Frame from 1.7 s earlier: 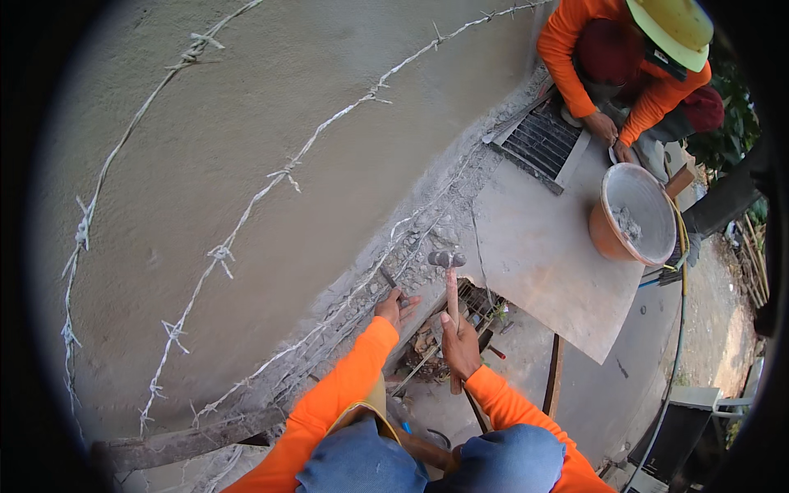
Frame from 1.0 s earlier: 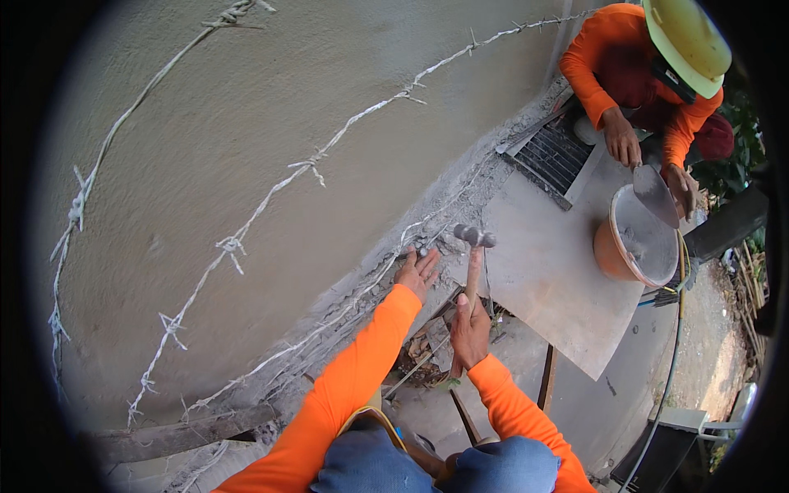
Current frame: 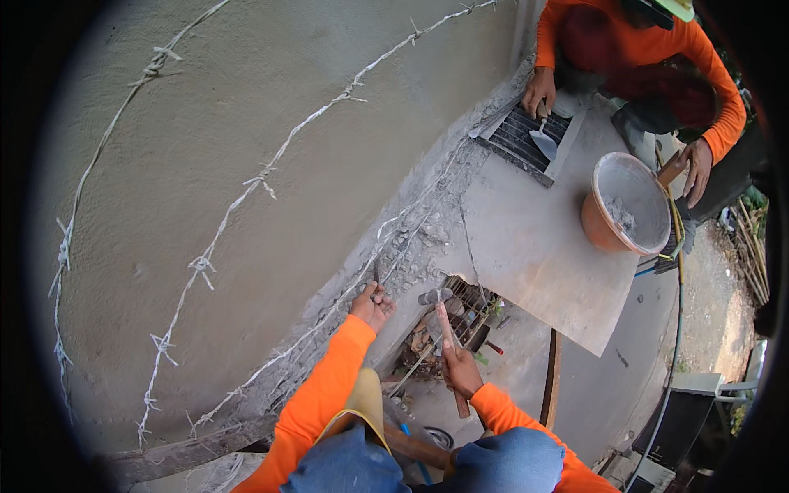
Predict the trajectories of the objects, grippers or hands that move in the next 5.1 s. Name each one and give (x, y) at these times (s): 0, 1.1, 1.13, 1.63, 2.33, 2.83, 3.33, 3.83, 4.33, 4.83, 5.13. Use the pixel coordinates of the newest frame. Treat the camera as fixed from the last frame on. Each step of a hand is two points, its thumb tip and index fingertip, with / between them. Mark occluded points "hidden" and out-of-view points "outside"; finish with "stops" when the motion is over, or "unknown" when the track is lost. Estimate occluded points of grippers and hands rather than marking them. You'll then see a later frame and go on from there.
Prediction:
hammer with wooden handle: (449, 345) (452, 380) (452, 382) (444, 386) (395, 363) (397, 369) (399, 358) (396, 352) stops
metal chisel: (377, 281) (385, 308) (378, 309) (315, 367) (336, 383) (344, 347) (371, 355) (377, 346) (363, 338) (360, 348) (353, 347)
left hand: (373, 281)/(379, 289) (385, 320)/(393, 329) (378, 322)/(387, 330) (318, 375)/(326, 380) (341, 396)/(339, 401) (342, 364)/(341, 364) (367, 375)/(373, 370) (372, 382)/(373, 377) (364, 381)/(366, 374) (357, 374)/(358, 365) (336, 382)/(335, 374)
right hand: (445, 344)/(438, 361) (440, 384)/(443, 395) (441, 385)/(444, 395) (439, 392)/(443, 402) (384, 355)/(383, 367) (392, 381)/(392, 386) (395, 361)/(400, 354) (380, 355)/(385, 355) (361, 347)/(365, 351) (354, 356)/(362, 359) (349, 349)/(354, 355)

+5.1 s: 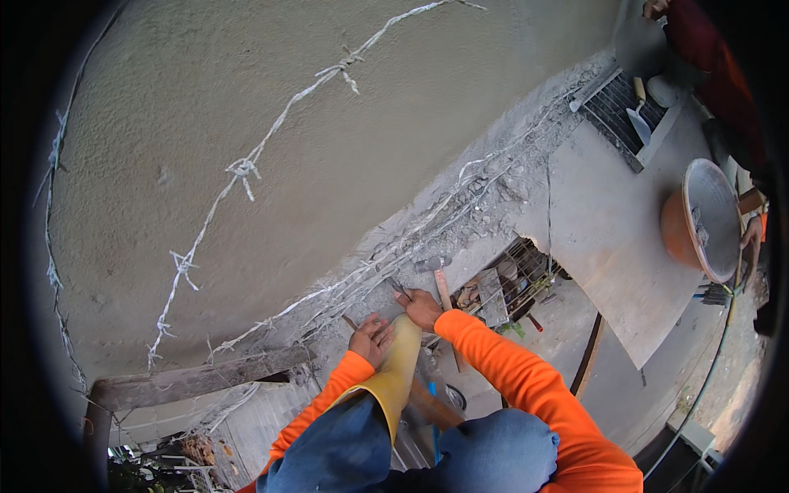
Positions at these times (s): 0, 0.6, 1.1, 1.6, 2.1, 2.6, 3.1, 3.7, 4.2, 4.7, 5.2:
hammer with wooden handle: (446, 303) (446, 303) (446, 303) (446, 303) (446, 303) (446, 303) (446, 303) (446, 303) (457, 313) (528, 281) (558, 255)
metal chisel: (402, 291) (396, 302) (409, 300) (378, 308) (392, 297) (383, 308) (409, 291) (394, 329) (421, 313) (462, 218) (466, 195)
left hand: (375, 324)/(376, 316) (361, 311)/(353, 303) (363, 318)/(353, 305) (364, 318)/(355, 304) (362, 318)/(353, 305) (360, 318)/(354, 305) (356, 314)/(352, 307) (395, 313)/(407, 317) (420, 291)/(429, 291) (457, 215)/(468, 217) (454, 198)/(462, 193)
right hand: (397, 293)/(401, 299) (391, 304)/(403, 317) (396, 308)/(404, 319) (382, 317)/(393, 319) (390, 302)/(400, 302) (380, 315)/(393, 317) (400, 297)/(412, 306) (398, 342)/(402, 317) (459, 345)/(468, 341) (511, 316)/(518, 317) (517, 284)/(514, 293)

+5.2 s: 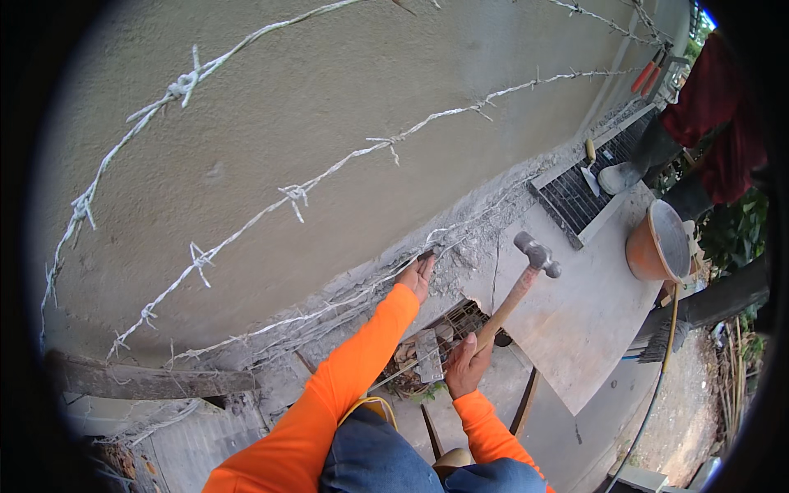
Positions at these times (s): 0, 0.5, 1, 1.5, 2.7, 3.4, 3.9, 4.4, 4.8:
hammer with wooden handle: (501, 314) (461, 312) (473, 313) (485, 326) (451, 321) (467, 325) (458, 338) (461, 344) (438, 349)
metal chisel: (422, 258) (420, 259) (414, 269) (413, 271) (401, 273) (396, 272) (398, 296) (403, 286) (398, 285)
left hand: (412, 258)/(419, 255) (412, 260)/(418, 257) (408, 266)/(415, 264) (407, 269)/(417, 268) (391, 271)/(403, 269) (391, 268)/(403, 265) (398, 295)/(404, 302) (402, 282)/(407, 289) (396, 283)/(403, 286)
right hand: (463, 335)/(460, 343) (454, 334)/(456, 342) (455, 345)/(455, 353) (460, 355)/(458, 360) (441, 353)/(441, 360) (437, 355)/(437, 357) (444, 370)/(440, 368) (441, 373)/(439, 375) (426, 378)/(428, 380)

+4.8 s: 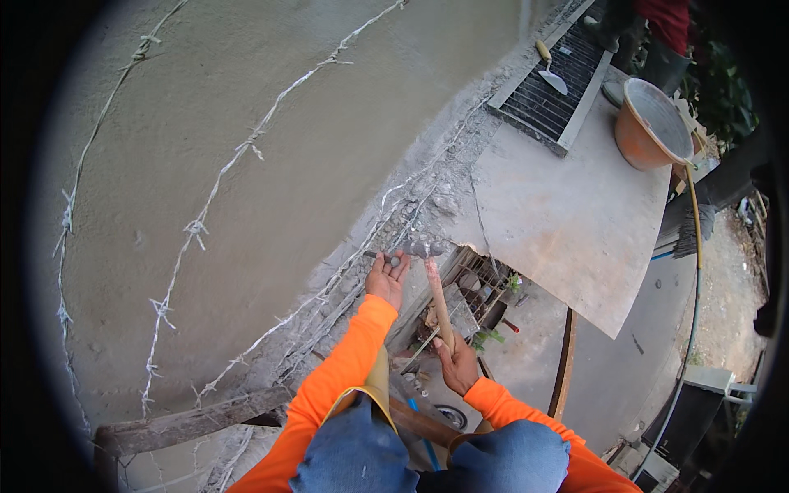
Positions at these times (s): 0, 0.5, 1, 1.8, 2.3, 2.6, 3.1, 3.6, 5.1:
hammer with wooden handle: (441, 308) (427, 320) (417, 329) (422, 314) (431, 314) (466, 300) (512, 274) (511, 226) (456, 185)
metal chisel: (383, 256) (367, 268) (360, 283) (369, 262) (375, 284) (424, 248) (451, 206) (429, 164) (405, 147)
left hand: (380, 255)/(388, 255) (367, 265)/(377, 263) (355, 278)/(367, 277) (359, 260)/(375, 256) (377, 280)/(390, 280) (425, 251)/(435, 256) (452, 203)/(464, 209) (423, 162)/(438, 157) (400, 145)/(415, 137)
right hand: (437, 342)/(442, 343) (427, 352)/(431, 352) (419, 361)/(422, 359) (426, 342)/(428, 341) (430, 350)/(432, 350) (458, 334)/(457, 338) (498, 308)/(497, 316) (495, 271)/(495, 277) (467, 219)/(474, 224)

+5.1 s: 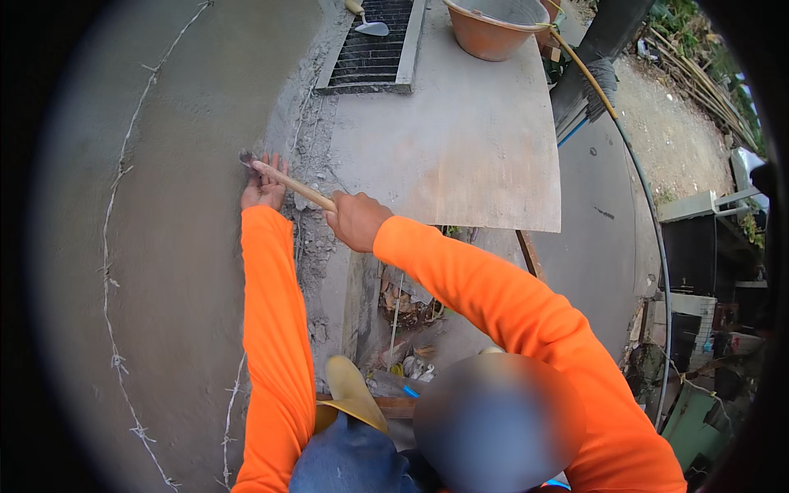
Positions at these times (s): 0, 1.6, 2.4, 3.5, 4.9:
hammer with wooden handle: (301, 189) (333, 144) (345, 171) (347, 177) (314, 193)
metal chisel: (261, 175) (284, 178) (292, 179) (293, 179) (276, 177)
left hand: (256, 176)/(264, 160) (275, 179)/(285, 166) (290, 174)/(300, 164) (285, 171)/(298, 163) (267, 181)/(277, 167)
right hand: (326, 213)/(340, 211) (344, 196)/(361, 209) (359, 211)/(374, 218) (366, 215)/(383, 222) (335, 222)/(351, 226)

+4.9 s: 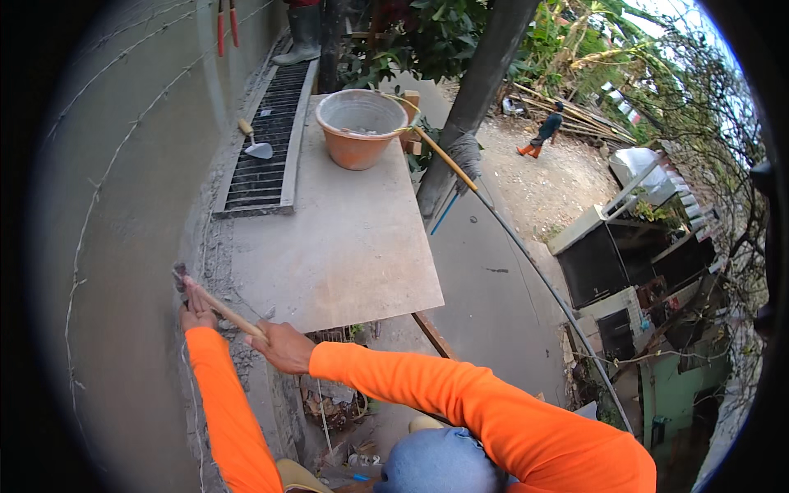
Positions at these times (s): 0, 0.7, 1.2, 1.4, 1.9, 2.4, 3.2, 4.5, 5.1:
hammer with wooden handle: (227, 313) (244, 293) (248, 288) (242, 311) (312, 306) (296, 363) (280, 380) (293, 373) (297, 379)
metal chisel: (187, 299) (199, 311) (199, 314) (198, 313) (241, 331) (212, 349) (219, 350) (219, 350) (237, 357)
left hand: (181, 304)/(188, 289) (191, 305)/(201, 293) (191, 310)/(198, 303) (188, 308)/(195, 302) (248, 327)/(256, 325) (211, 348)/(217, 344) (217, 352)/(224, 344) (221, 349)/(228, 351) (248, 359)/(259, 357)
right hand: (249, 338)/(262, 339) (263, 323)/(278, 327) (262, 327)/(277, 332) (265, 332)/(282, 332) (324, 346)/(330, 357) (305, 394)/(314, 393) (302, 404)/(309, 400) (304, 396)/(312, 394) (317, 401)/(326, 398)

